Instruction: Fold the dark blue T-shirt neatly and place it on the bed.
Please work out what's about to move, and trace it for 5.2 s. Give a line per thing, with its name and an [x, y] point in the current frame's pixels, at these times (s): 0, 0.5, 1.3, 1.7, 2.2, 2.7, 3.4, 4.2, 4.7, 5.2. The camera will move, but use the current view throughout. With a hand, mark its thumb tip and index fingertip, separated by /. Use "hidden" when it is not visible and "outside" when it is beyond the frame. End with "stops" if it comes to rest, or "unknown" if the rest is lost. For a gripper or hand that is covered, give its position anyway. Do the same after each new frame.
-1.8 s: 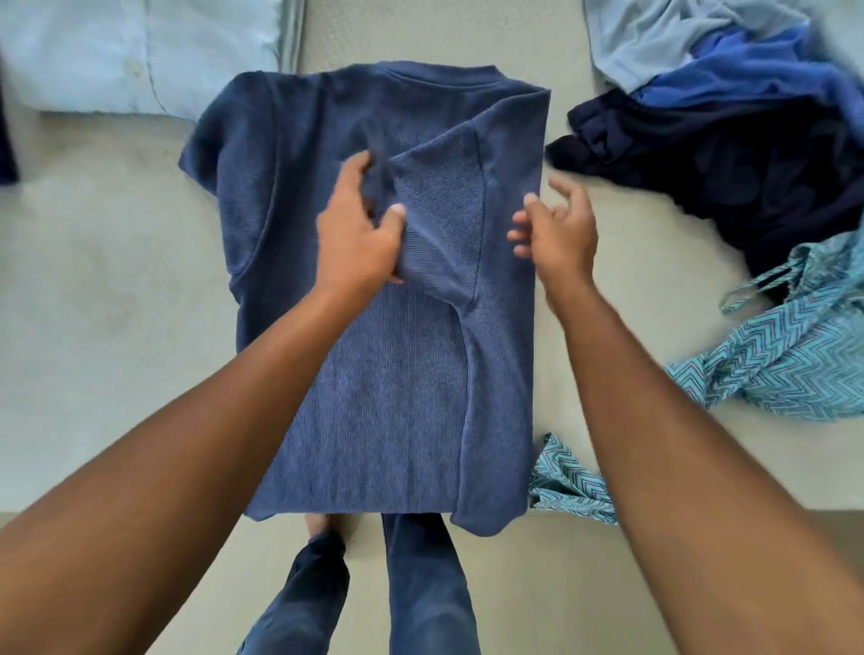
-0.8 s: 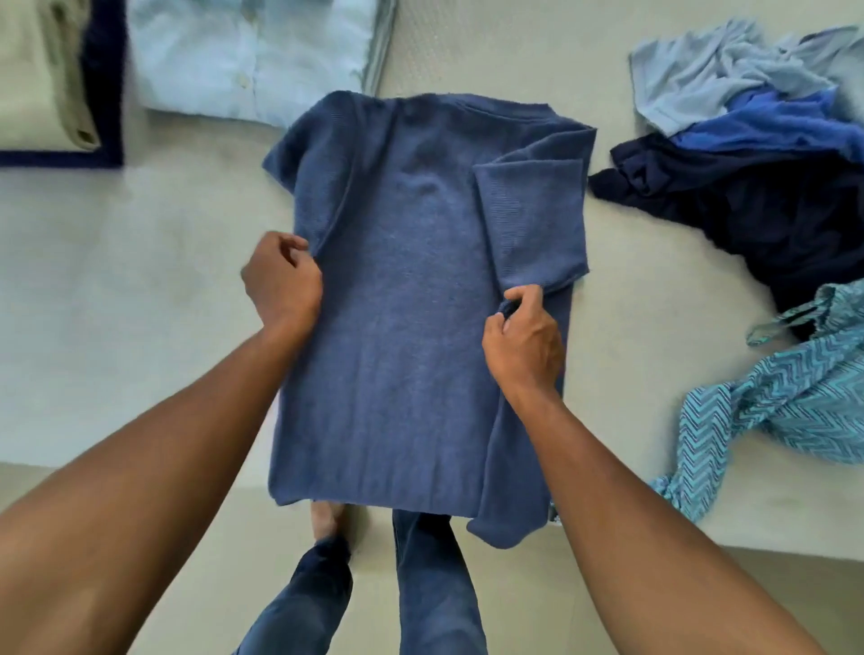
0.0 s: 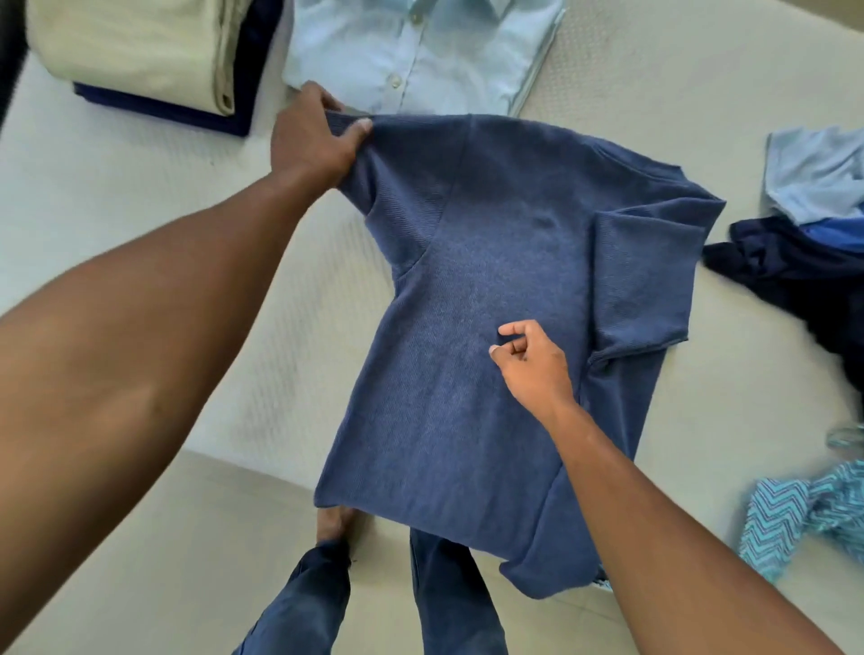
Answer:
dark blue T-shirt: [506, 338] [505, 344] [510, 341] [497, 328] [513, 340] [522, 342] [549, 360] [555, 350] [564, 342] [556, 342]
left hand: [362, 120]/[333, 115] [358, 201]/[351, 199] [334, 216]/[318, 223] [312, 205]/[316, 182] [412, 297]/[388, 270] [361, 493]/[363, 460] [414, 451]/[419, 448] [526, 205]/[547, 164] [493, 203]/[497, 239] [487, 249]/[492, 216]
right hand: [496, 346]/[504, 334] [487, 348]/[493, 338] [464, 309]/[461, 302] [375, 290]/[371, 241] [499, 208]/[489, 238] [539, 244]/[542, 240] [596, 260]/[600, 274] [633, 321]/[636, 317] [481, 271]/[536, 211] [575, 218]/[586, 199]

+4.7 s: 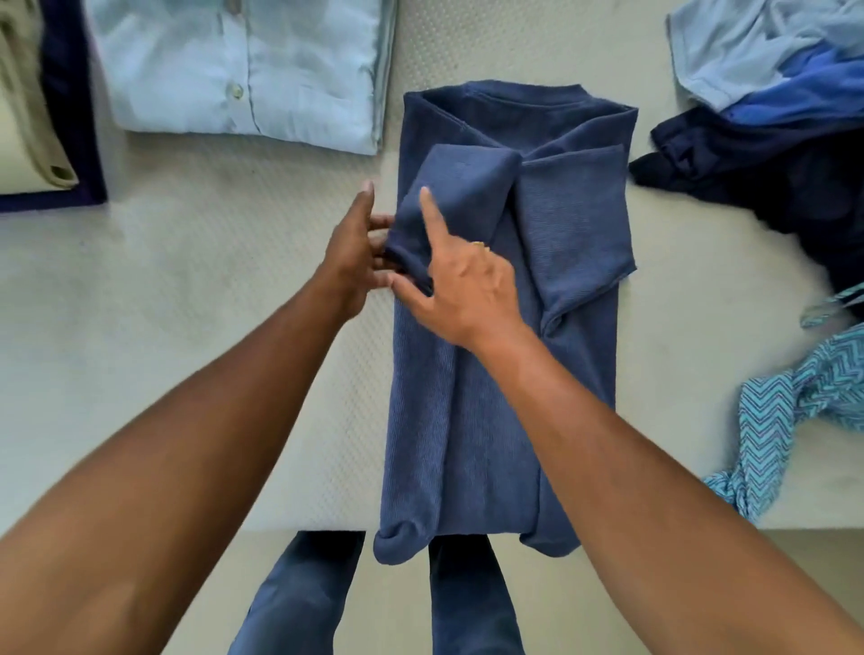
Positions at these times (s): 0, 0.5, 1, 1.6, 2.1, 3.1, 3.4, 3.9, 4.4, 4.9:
dark blue T-shirt: [506, 317] [504, 314] [505, 310] [507, 332] [503, 364] [506, 324] [509, 313] [508, 304] [515, 329] [519, 345]
left hand: [387, 193]/[407, 228] [400, 243]/[394, 205] [416, 275]/[378, 227] [407, 533]/[405, 514] [408, 603]/[407, 569] [395, 255]/[399, 280] [419, 180]/[407, 189] [426, 280]/[397, 272] [431, 467]/[413, 465] [542, 456]/[523, 475]
right hand: [395, 275]/[431, 191] [481, 180]/[489, 154] [499, 228]/[515, 209] [414, 545]/[424, 541] [445, 561]/[455, 578] [471, 241]/[480, 264] [495, 172]/[494, 174] [476, 251]/[512, 245] [432, 497]/[458, 477] [616, 504]/[624, 488]

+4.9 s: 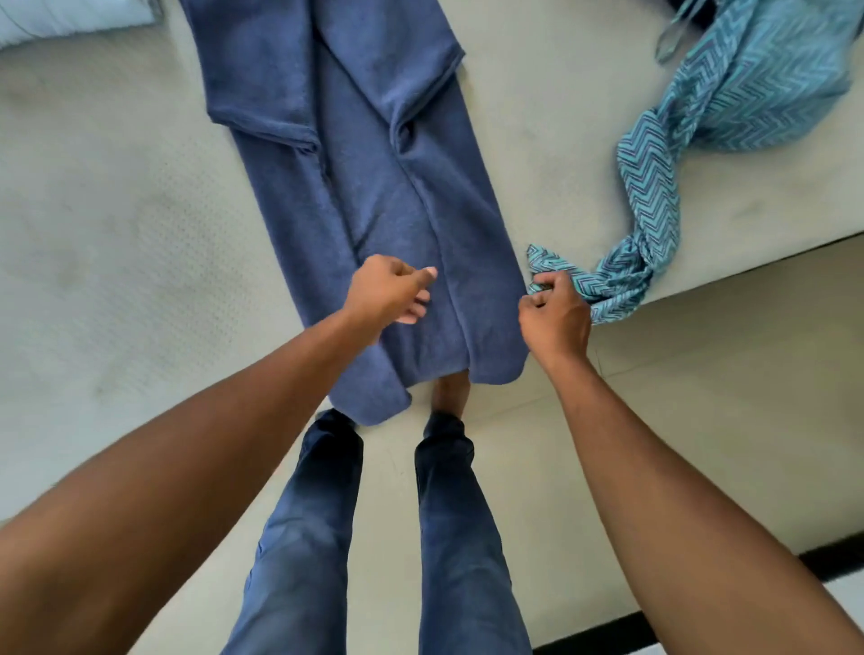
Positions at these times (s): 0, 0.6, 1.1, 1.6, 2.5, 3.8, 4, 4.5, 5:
dark blue T-shirt: [358, 155] [368, 151] [369, 153] [365, 168] [365, 185] [348, 99] [348, 100] outside [317, 15]
left hand: [431, 270]/[422, 295] [461, 292]/[445, 296] [387, 259]/[387, 271] [327, 196]/[305, 131] [365, 413]/[360, 406] [343, 311]/[315, 237] [308, 304]/[296, 244] [160, 66]/[174, 65] outside
right hand: [527, 299]/[533, 283] [508, 348]/[530, 340] [515, 300]/[524, 311] [391, 126]/[384, 97] [502, 360]/[515, 359] [444, 261]/[437, 183] [492, 262]/[460, 188] outside outside

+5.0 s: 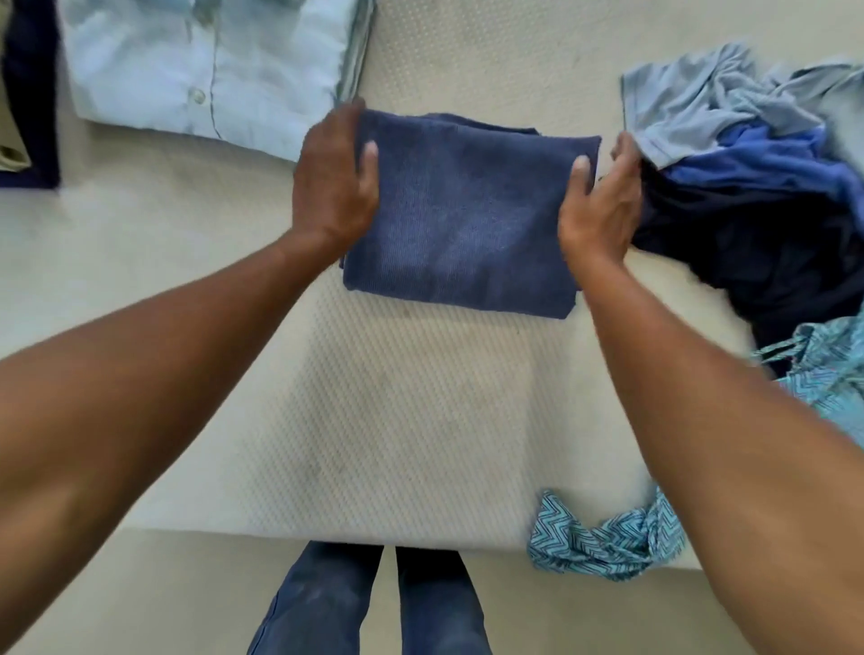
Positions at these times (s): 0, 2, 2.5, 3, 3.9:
dark blue T-shirt: [466, 216] hidden hidden outside outside

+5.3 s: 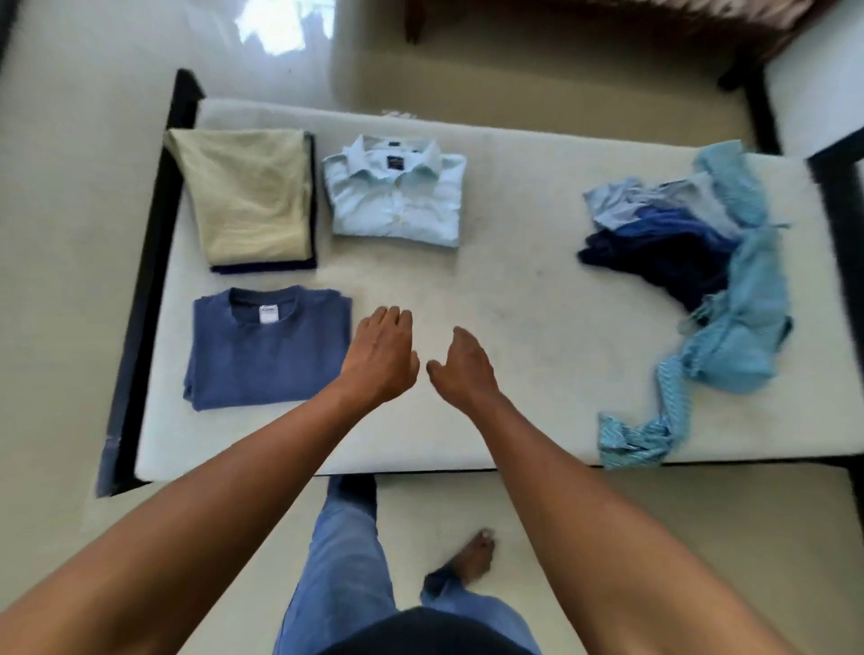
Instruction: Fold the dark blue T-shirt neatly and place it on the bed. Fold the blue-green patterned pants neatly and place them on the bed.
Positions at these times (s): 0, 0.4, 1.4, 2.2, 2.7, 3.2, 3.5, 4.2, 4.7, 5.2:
blue-green patterned pants: [740, 317] [740, 317] [766, 304] [764, 299] [821, 289] outside outside [858, 289] outside [799, 395]
left hand: [417, 354]/[409, 333] [679, 439]/[668, 414] [762, 337]/[754, 324] [795, 308]/[800, 305] outside outside unknown
right hand: [437, 365]/[467, 336] [692, 457]/[714, 430] [804, 362]/[795, 360] [802, 326]/[804, 324] outside unknown

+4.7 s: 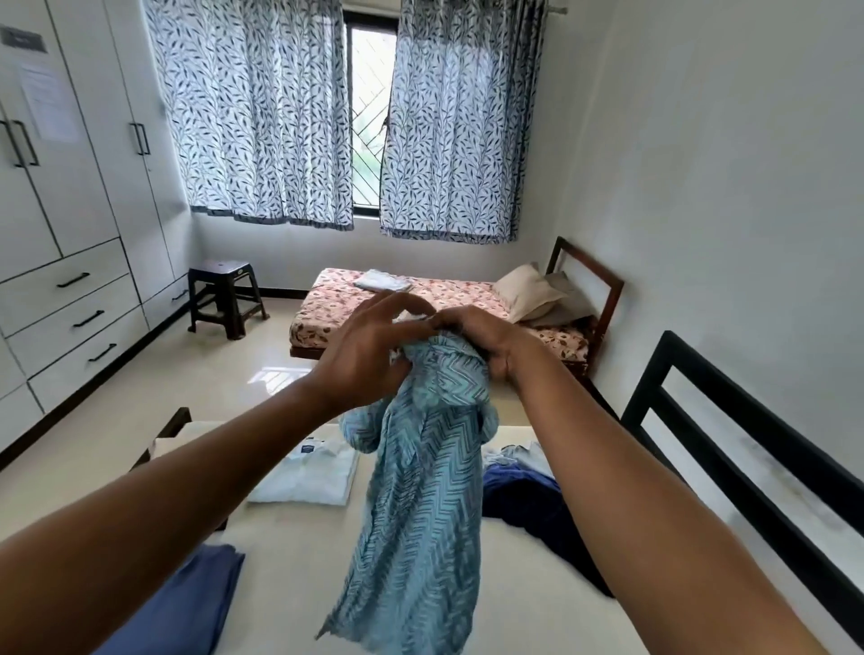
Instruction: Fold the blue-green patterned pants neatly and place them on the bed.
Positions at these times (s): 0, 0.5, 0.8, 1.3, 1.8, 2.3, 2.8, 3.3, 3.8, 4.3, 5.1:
blue-green patterned pants: [421, 479] [372, 483] [387, 489] [383, 485] [403, 445] [391, 474] [370, 533] [399, 535] [401, 534] [390, 527] [379, 480]
left hand: [408, 354]/[434, 328] [441, 329]/[410, 337] [378, 382]/[373, 374] [294, 343]/[302, 341] [300, 312]/[313, 317] [345, 336]/[329, 341] [396, 389]/[392, 397] [359, 420]/[396, 401] [394, 440]/[398, 398] [370, 388]/[379, 364] [352, 337]/[351, 321]
right hand: [426, 325]/[414, 338] [418, 346]/[423, 329] [436, 324]/[437, 319] [481, 313]/[490, 313] [516, 313]/[498, 318] [465, 332]/[476, 347] [398, 381]/[403, 377] [424, 395]/[428, 382] [433, 381]/[433, 365] [455, 371]/[452, 362] [439, 323]/[437, 319]

